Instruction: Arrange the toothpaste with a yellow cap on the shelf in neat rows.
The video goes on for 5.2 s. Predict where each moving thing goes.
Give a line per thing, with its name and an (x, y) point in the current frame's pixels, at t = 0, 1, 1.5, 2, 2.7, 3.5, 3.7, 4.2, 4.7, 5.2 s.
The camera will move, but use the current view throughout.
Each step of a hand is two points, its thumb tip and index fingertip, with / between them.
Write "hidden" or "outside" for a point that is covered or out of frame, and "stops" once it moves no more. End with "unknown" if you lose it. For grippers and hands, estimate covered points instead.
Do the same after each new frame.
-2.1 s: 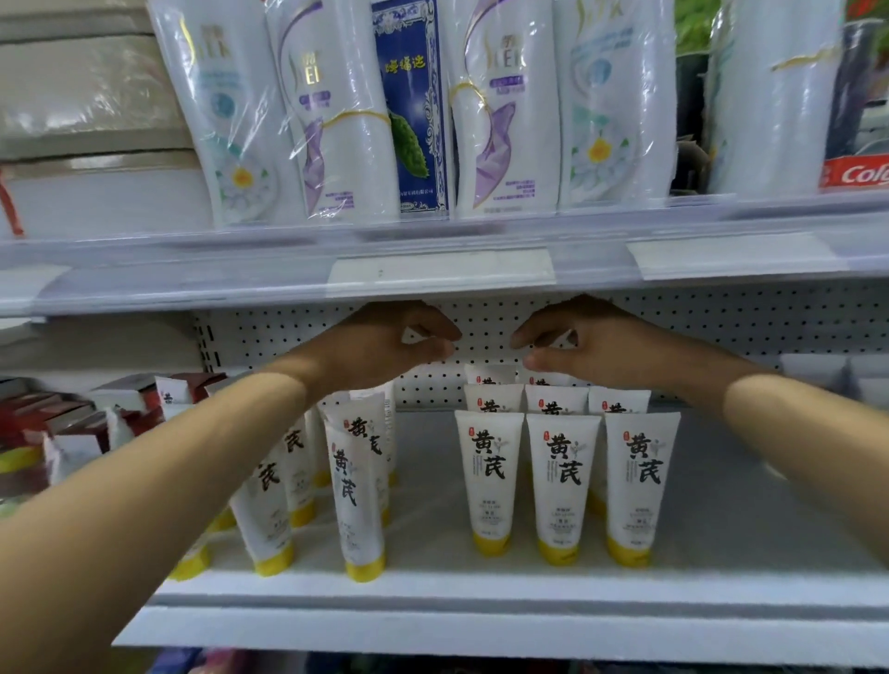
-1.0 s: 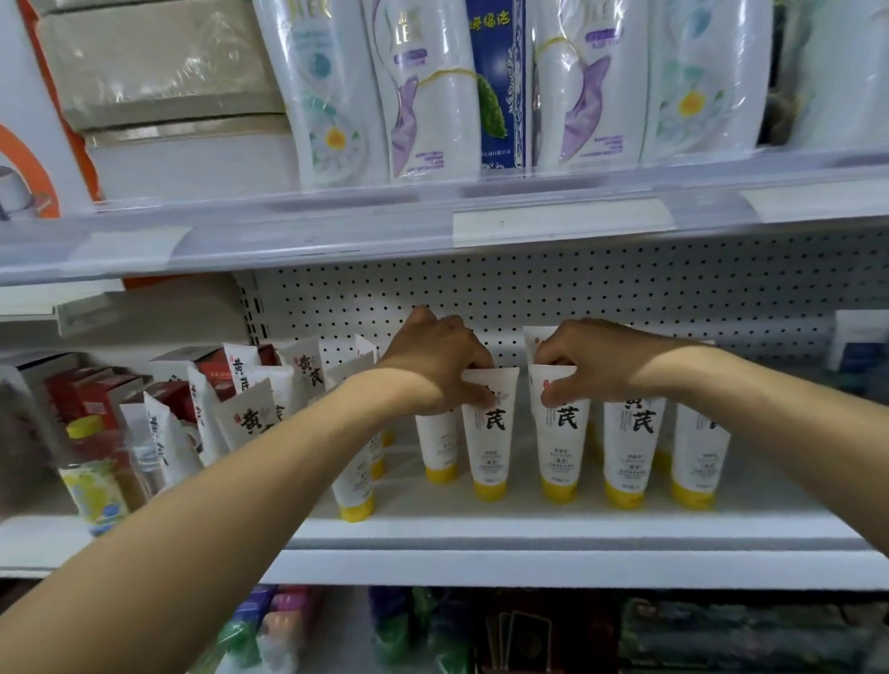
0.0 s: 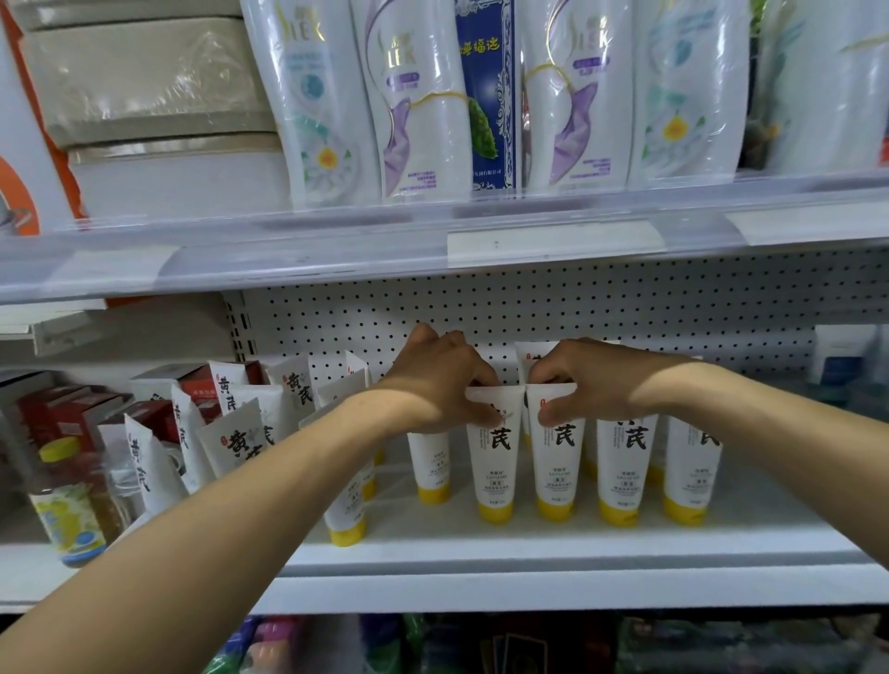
white tube with yellow cap: (431, 459) (429, 429) (477, 379) (496, 377) stops
white tube with yellow cap: (432, 416) (432, 416) (432, 416) (432, 416) (432, 416) (450, 391) (477, 352) (495, 355) (490, 350) (490, 350)
left hand: (513, 410)/(507, 390) (446, 390)/(421, 376) (484, 372)/(480, 366) (494, 378)/(492, 374) (497, 355)/(499, 356) (450, 366)/(439, 348) (476, 357)/(476, 335) (492, 360)/(491, 353) (497, 318)/(496, 319) (468, 343)/(457, 335)
right hand: (529, 417)/(546, 416) (528, 364)/(523, 357) (532, 378)/(544, 379) (535, 378)/(541, 381) (524, 371)/(532, 378) (531, 358)/(547, 358) (531, 358)/(547, 357) (529, 357)/(533, 352) (564, 324)/(550, 316) (705, 355)/(683, 342)

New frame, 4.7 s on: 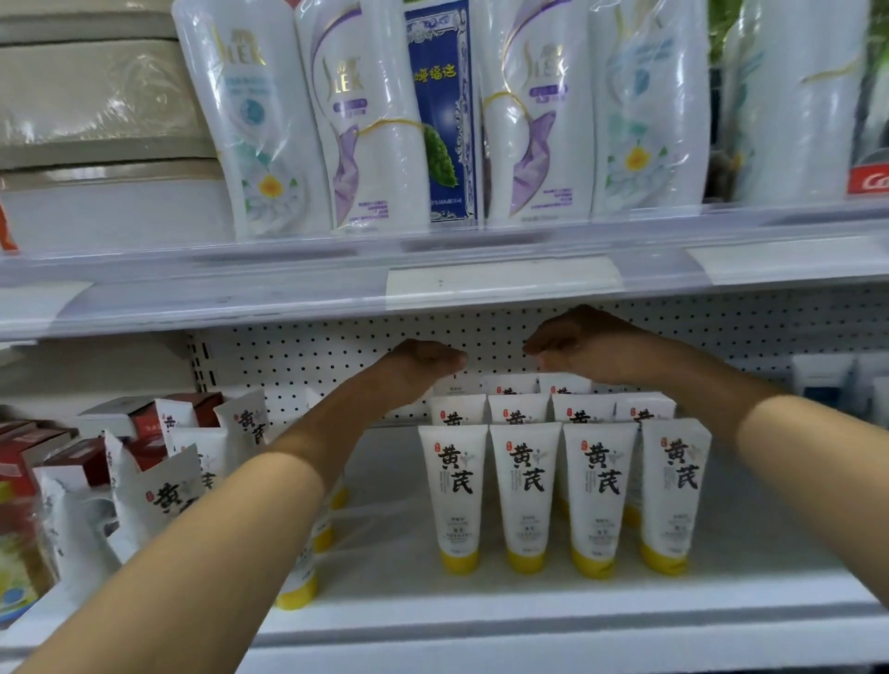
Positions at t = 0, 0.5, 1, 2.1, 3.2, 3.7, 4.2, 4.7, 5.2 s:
white tube with yellow cap: (297, 578) (297, 578) (297, 578) (354, 517) (397, 500) stops
white tube with yellow cap: (326, 505) (326, 505) (326, 505) (326, 505) (315, 478) (364, 467) (409, 415) stops
white tube with yellow cap: (324, 475) (324, 475) (324, 475) (324, 475) (324, 475) (324, 475) (324, 475) (324, 475) (335, 451)
left hand: (465, 351)/(467, 351) (432, 381)/(423, 370) (391, 455)/(393, 426) (363, 473)/(366, 450) (312, 404)/(304, 389) (359, 429)/(362, 417) (405, 420)/(410, 417) (379, 340)/(385, 341) (352, 403)/(361, 384)
right hand: (535, 358)/(522, 349) (682, 393)/(659, 378) (596, 411)/(575, 386) (438, 448)/(434, 434) (446, 378)/(440, 375) (446, 412)/(441, 410) (450, 411)/(447, 416) (440, 371)/(446, 379) (459, 385)/(449, 380)

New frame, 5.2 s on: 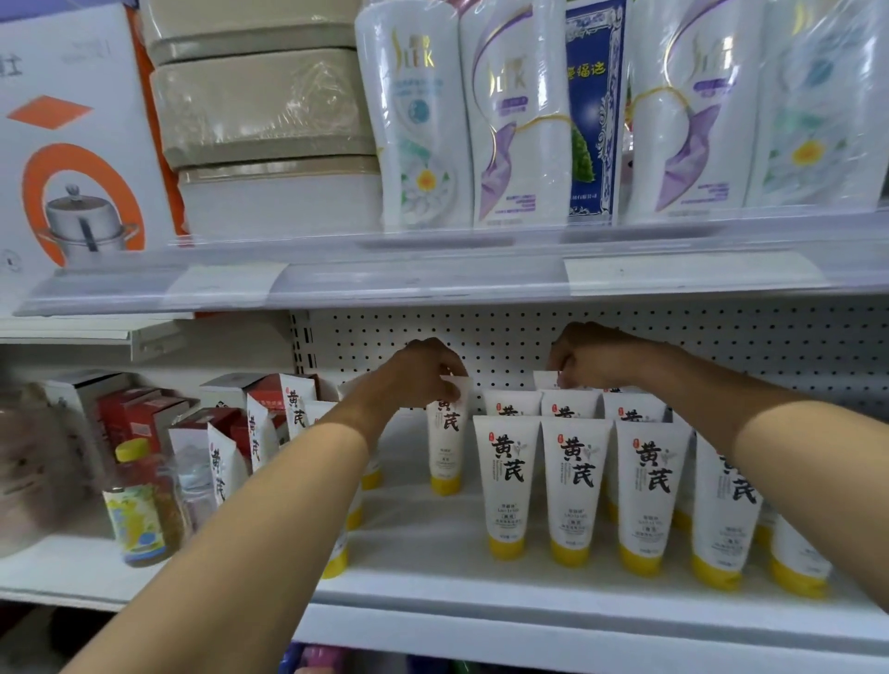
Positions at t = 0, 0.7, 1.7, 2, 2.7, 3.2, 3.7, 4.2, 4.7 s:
white tube with yellow cap: (446, 434) (509, 381) stops
white tube with yellow cap: (335, 556) (335, 556) (335, 556) (335, 556) (326, 496) (429, 483) (440, 483) stops
white tube with yellow cap: (347, 482) (347, 482) (347, 482) (347, 482) (347, 482) (347, 482) (347, 482) (347, 482) (341, 461)
left hand: (456, 390)/(463, 373) (513, 386)/(516, 378) (464, 344)/(471, 335) (402, 377)/(404, 367) (327, 455)/(319, 438) (428, 439)/(430, 421) (438, 438)/(445, 420) (441, 438)/(446, 418) (329, 424)/(348, 395)
right hand: (562, 381)/(550, 375) (566, 387)/(558, 389) (524, 358)/(510, 353) (457, 388)/(448, 387) (343, 406)/(326, 399) (472, 444)/(471, 426) (482, 442)/(477, 442) (474, 443)/(478, 444) (476, 375)/(468, 379)

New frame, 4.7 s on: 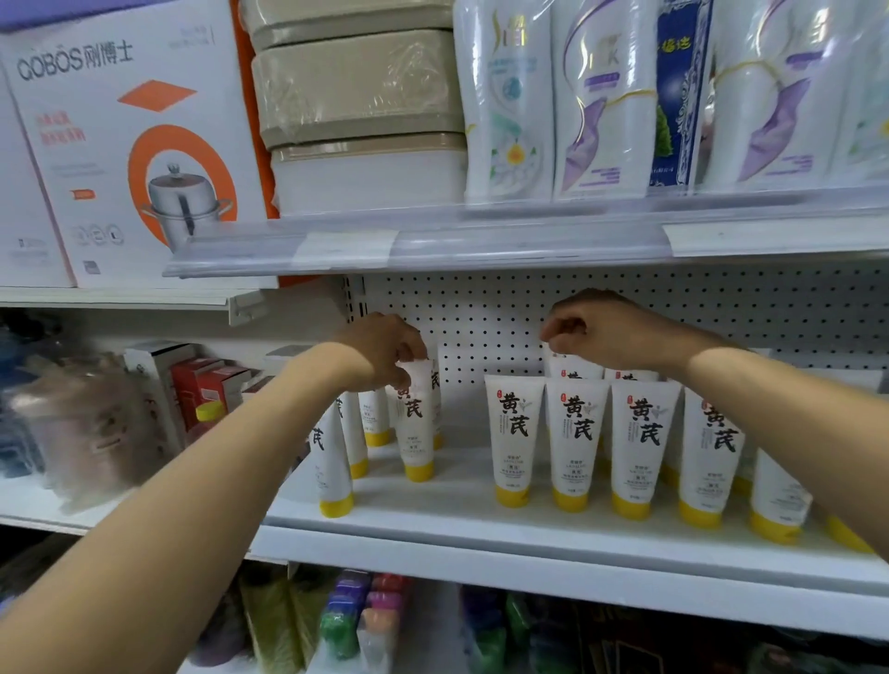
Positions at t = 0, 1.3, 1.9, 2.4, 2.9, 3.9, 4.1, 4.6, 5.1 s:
white tube with yellow cap: (414, 420) (520, 369) stops
white tube with yellow cap: (435, 400) hidden (426, 398) (492, 357) (520, 351) stops
left hand: (409, 384)/(423, 359) (520, 363)/(526, 357) (444, 340)/(429, 328) (493, 347)/(491, 332) (519, 351)/(518, 339) (520, 358)/(519, 345) (513, 351)/(520, 338) (438, 324)/(449, 317) (277, 376)/(321, 365)
right hand: (548, 340)/(539, 345) (557, 369)/(572, 371) (555, 322)/(543, 320) (562, 348)/(553, 343) (566, 346)/(554, 345) (563, 351)/(553, 344) (562, 344)/(551, 338) (501, 320)/(492, 320) (333, 374)/(362, 389)

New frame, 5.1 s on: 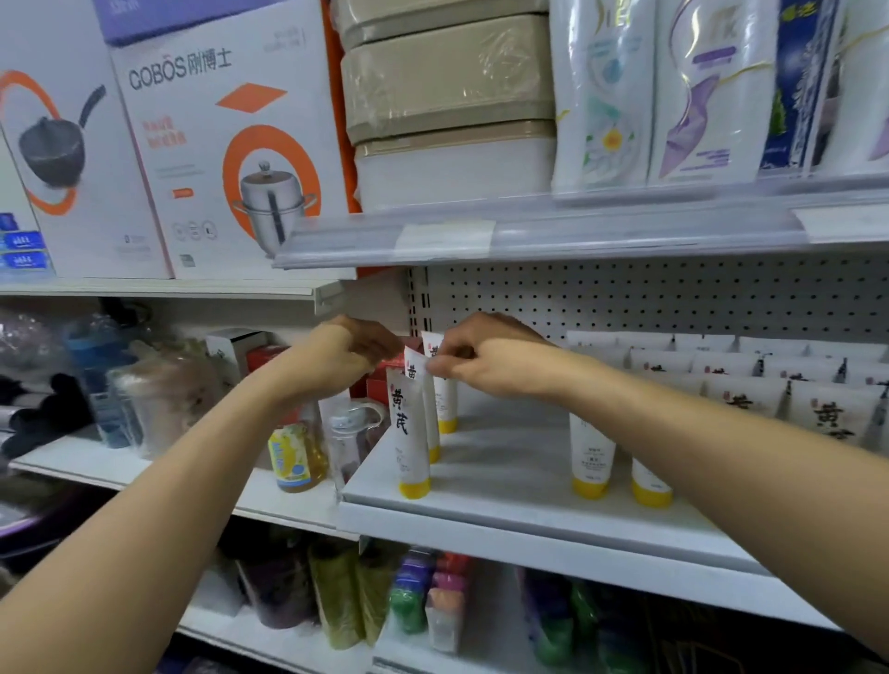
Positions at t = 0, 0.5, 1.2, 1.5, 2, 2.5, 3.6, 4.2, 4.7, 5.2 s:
white tube with yellow cap: (408, 432) (438, 431) (532, 425) stops
white tube with yellow cap: (424, 400) (424, 400) (424, 400) (424, 400) (424, 400) (426, 403) (547, 355) stops
left hand: (365, 363)/(405, 354) (424, 396)/(427, 378) (522, 383)/(524, 375) (519, 384)/(521, 377) (527, 389)/(524, 375) (417, 379)/(435, 361) (543, 358)/(548, 361) (542, 360)/(550, 364) (543, 334)/(549, 337) (449, 361)/(451, 341)
right hand: (422, 362)/(446, 377) (443, 379)/(445, 384) (580, 387)/(573, 385) (582, 389)/(575, 388) (585, 388)/(576, 390) (590, 337)/(584, 334) (585, 361)/(600, 365) (584, 361)/(591, 369) (583, 354)/(594, 361) (590, 323)/(576, 313)

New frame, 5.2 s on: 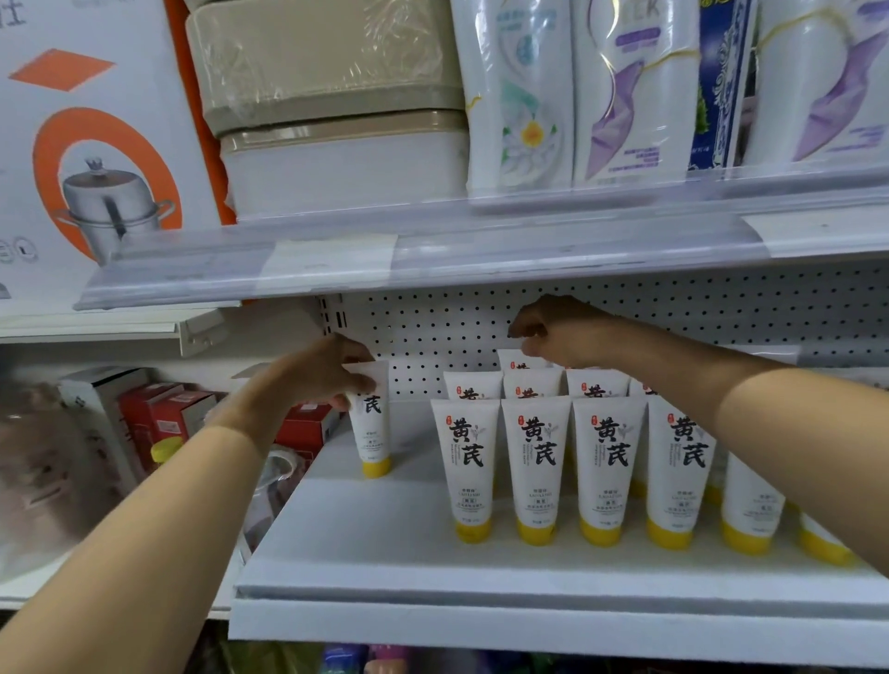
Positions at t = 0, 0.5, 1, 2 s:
white tube with yellow cap: (369, 418) (464, 361) stops
left hand: (367, 395)/(369, 369) (466, 363)/(470, 357) (476, 363)/(477, 355) (474, 335)/(477, 324)
right hand: (521, 341)/(506, 329) (520, 351)/(506, 350) (519, 351)/(505, 346) (519, 333)/(506, 323)

